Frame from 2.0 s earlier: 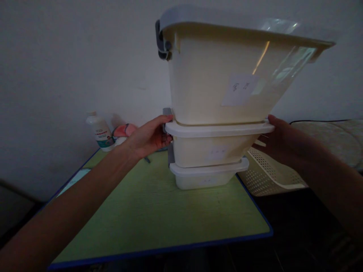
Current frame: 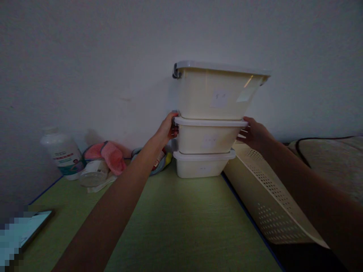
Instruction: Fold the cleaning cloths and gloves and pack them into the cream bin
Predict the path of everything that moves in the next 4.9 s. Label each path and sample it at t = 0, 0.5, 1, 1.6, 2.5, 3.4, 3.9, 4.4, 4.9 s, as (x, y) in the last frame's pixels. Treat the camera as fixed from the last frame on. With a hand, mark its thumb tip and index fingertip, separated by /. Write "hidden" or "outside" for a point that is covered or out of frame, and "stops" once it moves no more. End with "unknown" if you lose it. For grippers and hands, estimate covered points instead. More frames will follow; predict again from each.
cream plastic bin: (217, 95) (215, 98) (218, 98) (226, 87) (185, 125) (142, 238) (142, 256) (138, 260) (137, 261)
white lid with grey handle: (221, 68) (218, 74) (220, 74) (230, 55) (192, 47) (153, 175) (153, 193) (149, 194) (147, 197)
left hand: (177, 113)/(177, 121) (181, 112)/(174, 117) (197, 113)/(187, 103) (203, 100)/(192, 94) (123, 155)/(109, 104) (97, 270)/(100, 208) outside/(111, 220) outside/(114, 230) (48, 195)/(67, 190)
right hand: (241, 119)/(241, 121) (241, 117)/(241, 118) (236, 111)/(238, 113) (242, 106)/(239, 106) (228, 156)/(229, 130) (168, 250)/(173, 224) (171, 256)/(177, 245) (173, 258)/(176, 240) (196, 175)/(191, 166)

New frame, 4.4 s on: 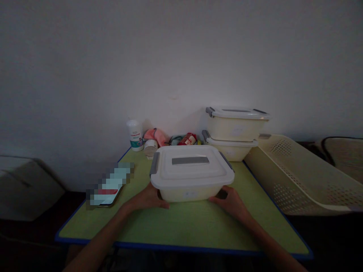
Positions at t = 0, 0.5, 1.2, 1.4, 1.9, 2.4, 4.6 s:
cream plastic bin: (191, 193) (191, 193) (192, 194) (192, 195) (191, 198) (191, 197) (189, 175)
white lid with grey handle: (191, 164) (191, 164) (193, 166) (193, 167) (192, 169) (191, 169) (225, 119)
left hand: (170, 206)/(174, 178) (149, 150)/(151, 151) (165, 159)/(162, 145) (164, 158)/(162, 146) (160, 158)/(154, 150) (155, 158)/(157, 154) (194, 130)/(187, 112)
right hand: (211, 197)/(211, 191) (228, 151)/(221, 148) (220, 158)/(213, 147) stops

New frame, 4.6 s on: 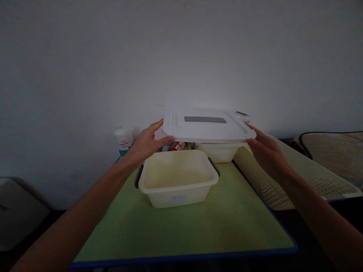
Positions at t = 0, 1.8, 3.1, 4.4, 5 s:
cream plastic bin: (178, 180) (178, 180) (178, 180) (179, 178) (201, 176)
white lid with grey handle: (205, 123) (223, 114) (224, 114) (221, 113) (221, 113)
left hand: (175, 136)/(169, 118) (209, 117)/(203, 112) (207, 112)/(196, 104) (148, 178)/(153, 172) (169, 174)/(175, 173)

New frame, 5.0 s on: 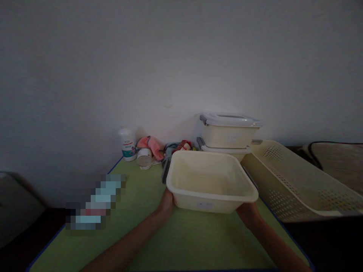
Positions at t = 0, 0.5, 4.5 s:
cream plastic bin: (209, 183) (234, 188) (233, 184)
left hand: (175, 179)/(181, 178) (199, 178)/(205, 178) (197, 174)/(204, 177)
right hand: (235, 185)/(230, 175) (264, 189)/(259, 179) (263, 190)/(257, 186)

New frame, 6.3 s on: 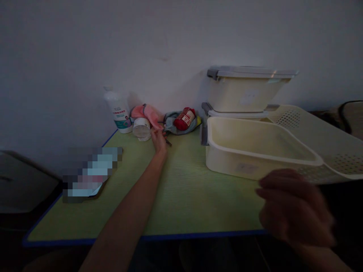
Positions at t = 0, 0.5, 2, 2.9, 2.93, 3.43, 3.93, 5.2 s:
grey-green cleaning cloth: (175, 125) (173, 124) (187, 77) (178, 130) stops
pink cleaning cloth: (147, 115) (147, 115) (147, 115) (148, 113) (148, 113) (158, 108) (164, 117) (164, 176)
left hand: (160, 128)/(160, 129) (165, 132)/(165, 131) (169, 48)/(172, 49) (156, 127)/(157, 124) (156, 127)/(157, 125) (151, 47)/(151, 46) (162, 119)/(163, 113) (158, 139)/(158, 142)
right hand: (237, 189)/(234, 192) (174, 156)/(175, 149) (172, 157)/(174, 149) (173, 157)/(173, 151) (173, 157)/(173, 151) (174, 157)/(172, 144) (176, 157)/(171, 150) (174, 147)/(173, 146)

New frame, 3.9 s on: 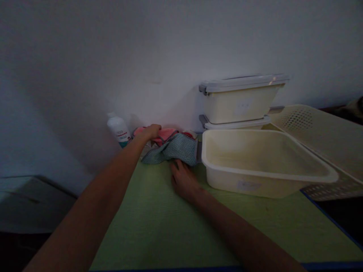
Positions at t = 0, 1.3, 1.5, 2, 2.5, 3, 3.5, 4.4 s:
pink cleaning cloth: (162, 134) (161, 199) (156, 201) (150, 207) (153, 193) (155, 189) (143, 186) (128, 184)
left hand: (160, 136)/(162, 130) (156, 159)/(156, 162) (146, 163)/(149, 157) (154, 182)/(167, 172) (144, 159)/(149, 157) (134, 160)/(140, 158) (107, 153)/(111, 151) (80, 144)/(70, 142)
right hand: (175, 175)/(170, 167) (171, 165)/(170, 164) (176, 163)/(174, 164) (165, 184)/(158, 172) (173, 161)/(181, 171) (176, 158)/(183, 170) (181, 161)/(184, 164) (189, 146)/(191, 145)

